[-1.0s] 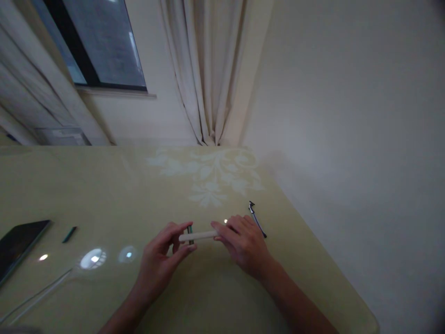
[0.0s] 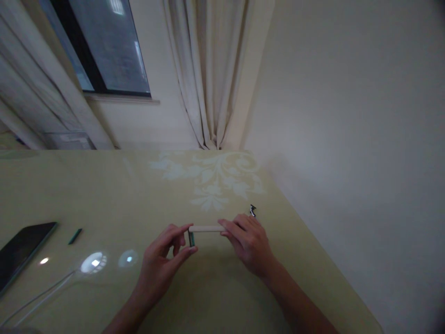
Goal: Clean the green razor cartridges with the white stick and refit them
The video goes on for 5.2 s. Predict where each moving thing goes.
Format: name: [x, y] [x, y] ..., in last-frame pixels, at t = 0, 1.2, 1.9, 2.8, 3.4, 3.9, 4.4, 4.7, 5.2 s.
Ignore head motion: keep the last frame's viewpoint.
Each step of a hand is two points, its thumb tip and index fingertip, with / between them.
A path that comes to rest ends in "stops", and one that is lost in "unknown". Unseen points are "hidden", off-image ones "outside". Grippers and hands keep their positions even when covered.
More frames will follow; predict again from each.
white toothbrush: [216, 228] [213, 229] [218, 227] [218, 227] [217, 226] [210, 236] [208, 237] [208, 237] [213, 233]

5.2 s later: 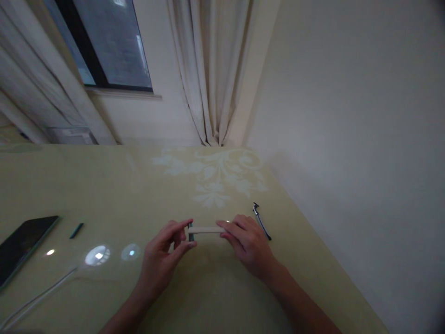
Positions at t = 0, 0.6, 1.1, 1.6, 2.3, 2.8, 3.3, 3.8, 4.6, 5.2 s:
white toothbrush: [215, 230] [211, 234] [212, 231] [213, 232] [218, 226] [209, 234] [217, 226] [208, 235] [218, 225] [216, 228]

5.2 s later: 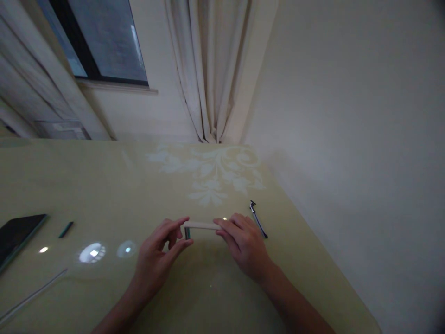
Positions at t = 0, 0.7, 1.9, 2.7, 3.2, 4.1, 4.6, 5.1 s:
white toothbrush: [212, 226] [212, 226] [205, 238] [214, 228] [206, 238] [208, 235] [205, 235] [213, 226]

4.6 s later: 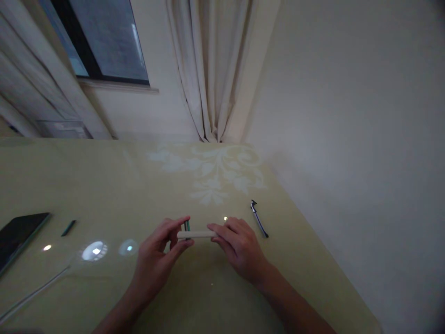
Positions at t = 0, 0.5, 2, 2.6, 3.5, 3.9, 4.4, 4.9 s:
white toothbrush: [207, 234] [214, 225] [215, 225] [214, 223] [216, 224] [216, 223] [205, 236] [218, 223]

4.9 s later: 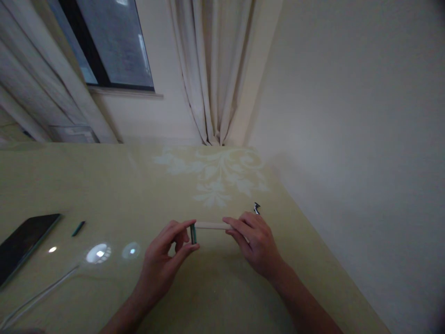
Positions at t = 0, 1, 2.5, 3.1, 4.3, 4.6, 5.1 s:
white toothbrush: [221, 225] [217, 233] [219, 226] [246, 195] [265, 213] [266, 214] [259, 215]
green razor cartridge: [193, 234] [192, 234] [193, 233] [201, 231] [243, 212] stops
left hand: [194, 239]/[196, 221] [193, 239]/[194, 220] [193, 239]/[194, 220] [204, 239]/[204, 223] [244, 216]/[241, 207] [243, 215]/[241, 207] [212, 244]/[202, 257]
right hand: [224, 233]/[219, 223] [221, 238]/[215, 227] [220, 233]/[216, 223] [250, 201]/[243, 202] [268, 216]/[266, 217] [268, 214]/[268, 216] [265, 217]/[261, 218]

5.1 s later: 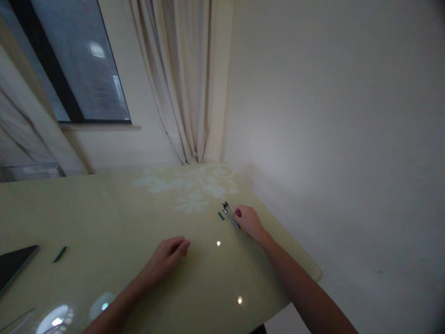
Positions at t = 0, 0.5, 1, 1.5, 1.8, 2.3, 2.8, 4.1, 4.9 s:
white toothbrush: [234, 214] [195, 233] [177, 242] [182, 245] [179, 242] [176, 244] [174, 242] [167, 241] [167, 241]
green razor cartridge: [221, 216] [186, 235] [162, 247] [149, 247] stops
black and silver razor: [230, 217] [189, 236] [169, 247] [168, 248] [168, 245] [160, 243] [190, 236] [196, 234] [192, 250]
left hand: [193, 241]/[186, 256] [172, 241]/[166, 255] [164, 254]/[164, 242] [153, 250]/[153, 236] [171, 244]/[162, 247] [160, 239]/[158, 248] [187, 232]/[190, 235] [169, 248]/[176, 247] [181, 259]/[184, 239]
right hand: [238, 215]/[235, 216] [194, 233]/[196, 232] [175, 244]/[174, 237] [183, 245]/[178, 234] [178, 246]/[174, 234] [177, 241]/[175, 231] [185, 225]/[185, 237] [193, 224]/[190, 238] [188, 242]/[188, 264]

